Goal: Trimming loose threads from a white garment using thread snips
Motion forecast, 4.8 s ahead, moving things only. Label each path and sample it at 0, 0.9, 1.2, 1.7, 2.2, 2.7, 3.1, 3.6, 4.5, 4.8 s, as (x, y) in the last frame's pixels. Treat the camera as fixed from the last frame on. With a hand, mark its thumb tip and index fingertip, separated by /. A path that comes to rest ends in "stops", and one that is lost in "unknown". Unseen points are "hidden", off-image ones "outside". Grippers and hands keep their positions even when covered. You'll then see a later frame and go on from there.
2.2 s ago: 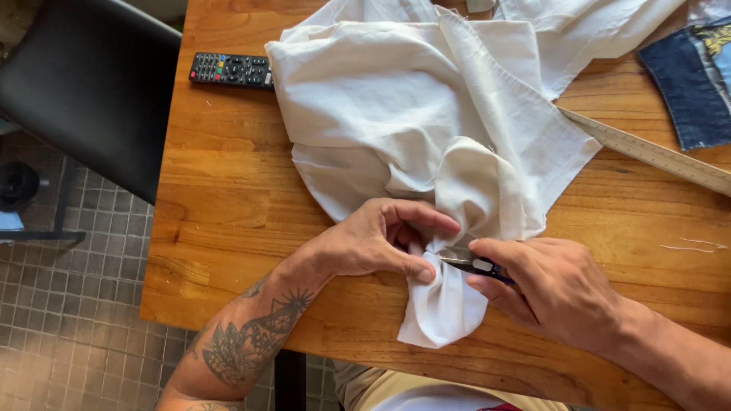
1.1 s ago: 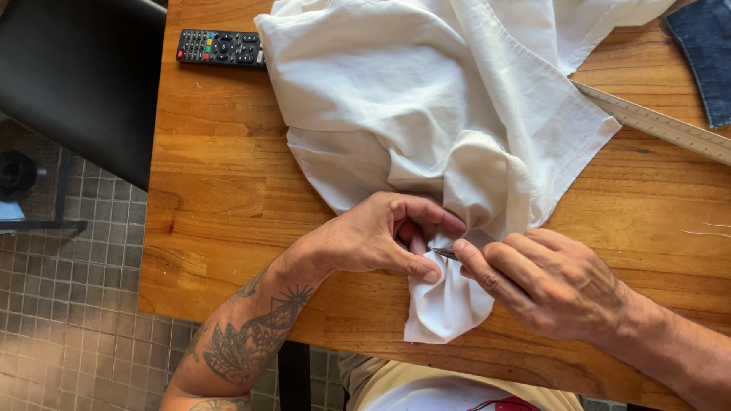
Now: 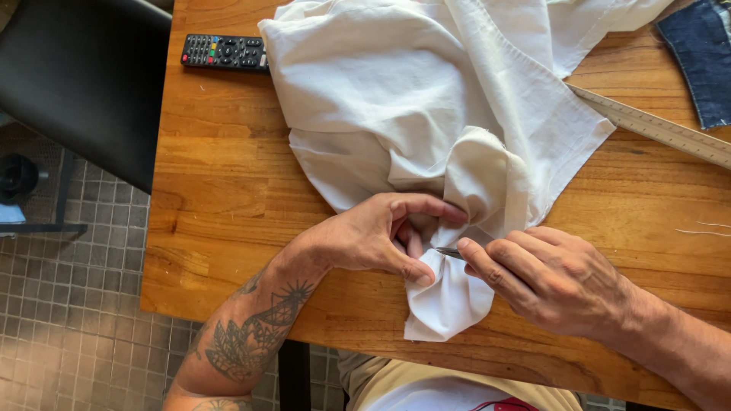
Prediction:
blue-handled thread snips: (459, 255) (461, 257) (460, 257) (462, 259) (459, 254) (471, 255) (489, 256) (475, 289) (462, 243) (463, 247)
left hand: (433, 283)/(463, 223) (430, 288)/(467, 220) (428, 288)/(467, 221) (428, 289)/(467, 222) (427, 292)/(466, 223) (436, 293)/(460, 165) (439, 256)/(441, 218) (447, 266)/(459, 226) (433, 264)/(452, 214) (432, 266)/(454, 214)
right hand: (482, 262)/(462, 241) (482, 267)/(467, 244) (486, 266)/(464, 245) (482, 268)/(466, 247) (481, 265)/(464, 243) (455, 267)/(454, 246) (467, 266)/(462, 251) (453, 303)/(454, 269) (478, 255)/(464, 228) (492, 256)/(469, 234)

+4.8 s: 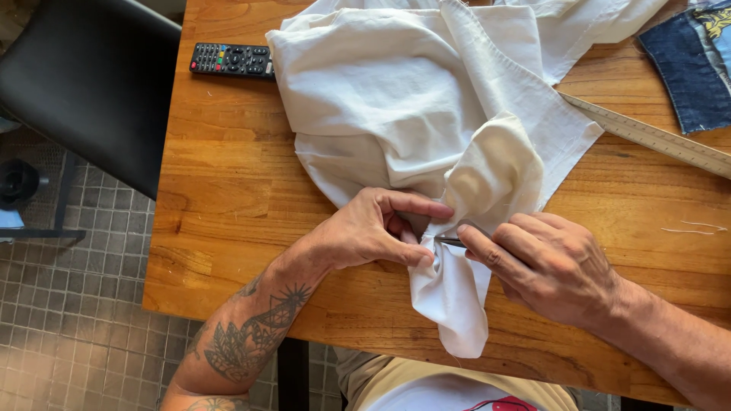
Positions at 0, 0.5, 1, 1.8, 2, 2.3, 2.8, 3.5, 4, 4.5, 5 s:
blue-handled thread snips: (459, 242) (457, 241) (457, 244) (459, 247) (459, 247) (460, 248) (453, 247) (454, 248) (482, 261) (465, 266) (439, 301)
left hand: (430, 261)/(451, 213) (432, 264)/(454, 216) (430, 270)/(456, 215) (427, 276)/(456, 210) (427, 276)/(456, 211) (427, 278)/(456, 210) (428, 280)/(458, 205) (426, 282)/(458, 202) (438, 280)/(456, 172) (412, 239)/(449, 168) (414, 179)/(421, 146)
right hand: (487, 250)/(465, 230) (485, 254)/(463, 229) (489, 254)/(462, 232) (486, 252)/(463, 233) (493, 254)/(464, 234) (488, 257)/(466, 236) (487, 256)/(459, 235) (487, 257)/(459, 236) (458, 279)/(482, 260) (461, 280)/(462, 253) (444, 300)/(449, 287)

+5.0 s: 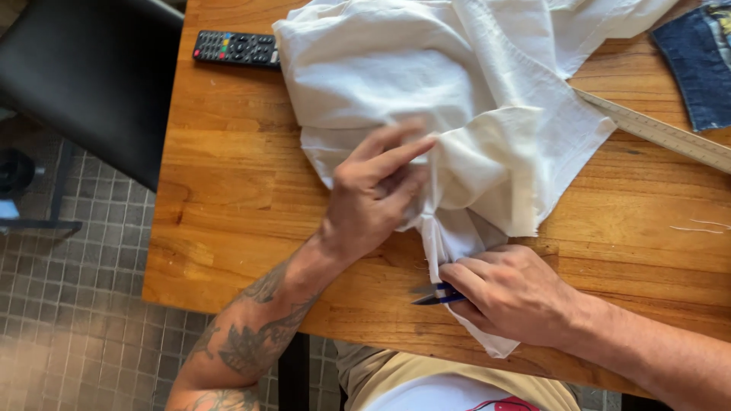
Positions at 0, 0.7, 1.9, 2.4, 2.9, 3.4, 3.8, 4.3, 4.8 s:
white garment: (443, 131) (460, 143) (468, 162) (456, 154) (447, 132) (436, 138) (441, 138) stops
blue-handled thread snips: (442, 295) (450, 324) (484, 398) (472, 384) (498, 343) (500, 238) (496, 232) (489, 228) (490, 227)
left hand: (421, 171)/(429, 137) (440, 249)/(449, 211) (473, 263)/(464, 211) (472, 244)/(484, 198) (469, 238)/(486, 202) (463, 235)/(463, 179) (462, 227)/(465, 185) stops
right hand: (447, 294)/(453, 281) (450, 322)/(465, 308) (484, 363)/(480, 350) (477, 351)/(477, 337) (462, 326)/(469, 296) (502, 255)/(500, 230) (487, 244)/(502, 239) (484, 238)/(493, 239) (487, 233)/(495, 241)

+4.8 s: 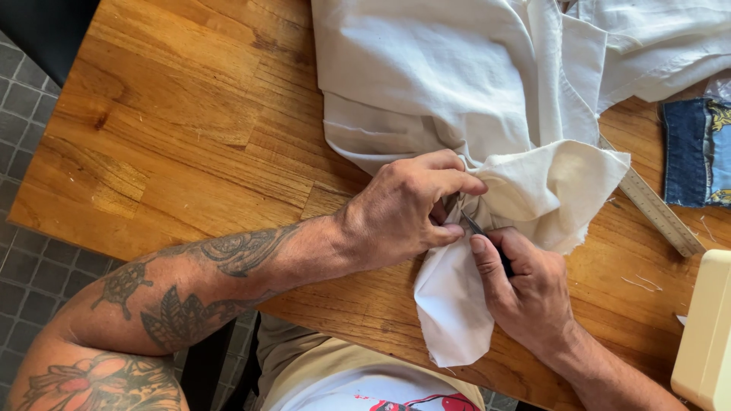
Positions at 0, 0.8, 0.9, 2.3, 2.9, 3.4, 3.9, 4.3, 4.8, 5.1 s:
white garment: (471, 137) (472, 135) (472, 135) (479, 133) (495, 144) (505, 134) (574, 161) (521, 168) (499, 135) (494, 134)
blue-handled thread snips: (481, 237) (484, 235) (484, 235) (528, 214) (585, 235) (580, 256) (694, 254) (702, 260) (687, 243) (620, 253)
left hand: (459, 231)/(482, 190) (460, 230)/(483, 190) (459, 229)/(483, 190) (458, 261)/(510, 160) (487, 274)/(497, 251) (446, 160)/(463, 80) (519, 36)/(506, 52) (405, 97)/(445, 34) outside (593, 258)/(594, 229)
right hand: (480, 244)/(479, 252) (480, 241)/(479, 253) (479, 241)/(479, 252) (498, 210)/(501, 212) (560, 224)/(560, 235) (557, 258)/(549, 265) (663, 255)/(653, 274) (664, 262)/(662, 280) (648, 247)/(648, 278) (587, 252)/(591, 251)

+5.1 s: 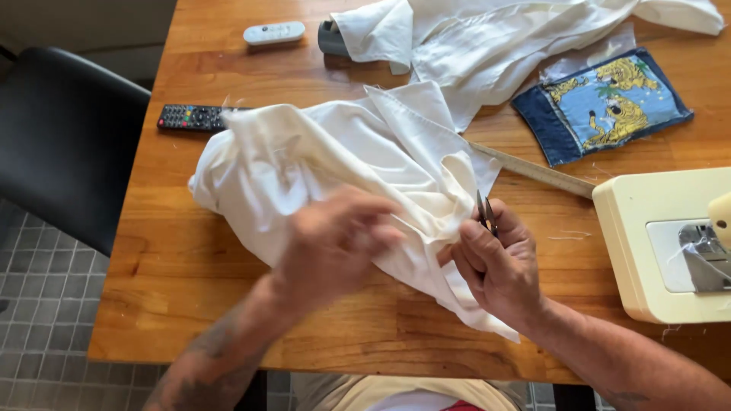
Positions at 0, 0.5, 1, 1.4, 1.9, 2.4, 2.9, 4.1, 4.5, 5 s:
white garment: (360, 177) (364, 186) (353, 179) (353, 186) stops
blue-handled thread snips: (487, 218) (462, 236) (418, 374) (439, 262) (413, 247) (403, 251) (402, 254) (401, 254) (399, 255) (425, 254)
left hand: (407, 227)/(403, 210) (432, 250)/(434, 247) (400, 228)/(397, 197) (393, 258)/(409, 219) (391, 274)/(406, 229) (395, 274)/(407, 233) (395, 280)/(407, 231) (390, 285)/(405, 223) (390, 288)/(407, 224) (397, 277)/(393, 189)
right hand: (467, 227)/(467, 225) (443, 233)/(438, 225) (393, 348)/(423, 347) (433, 276)/(423, 261) (417, 262)/(418, 234) (415, 260)/(404, 236) (409, 259)/(406, 241) (415, 258)/(403, 239) (411, 259)/(401, 241) (401, 263)/(407, 263)

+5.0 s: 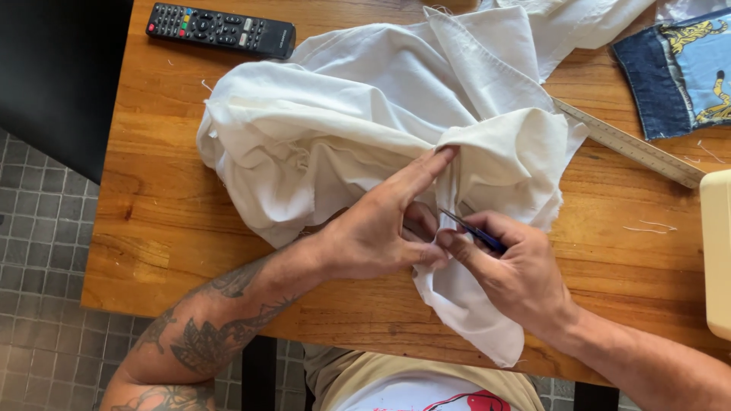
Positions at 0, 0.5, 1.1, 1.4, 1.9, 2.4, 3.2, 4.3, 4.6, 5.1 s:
white garment: (397, 148) (396, 131) (413, 150) (398, 123) (402, 137) (376, 147) (379, 166) (391, 174) stops
blue-handled thread snips: (476, 233) (478, 243) (447, 298) (421, 302) (501, 243) (495, 268) (513, 307) (441, 310) stops
left hand: (443, 260)/(453, 151) (430, 187)/(429, 144) (416, 165)/(375, 63) (466, 232)/(506, 150) outside/(266, 13) (415, 253)/(412, 199) (440, 282)/(427, 220) (417, 289)/(401, 248) (422, 292)/(399, 242) (421, 293)/(397, 242)
right hand: (446, 241)/(451, 240) (448, 254)/(473, 269) (437, 303)/(436, 284) (422, 310)/(425, 287) (490, 235)/(502, 225) (481, 262)/(475, 244) (511, 326)/(500, 289) (432, 317)/(443, 307) (433, 320)/(448, 308) (431, 311)/(448, 307)

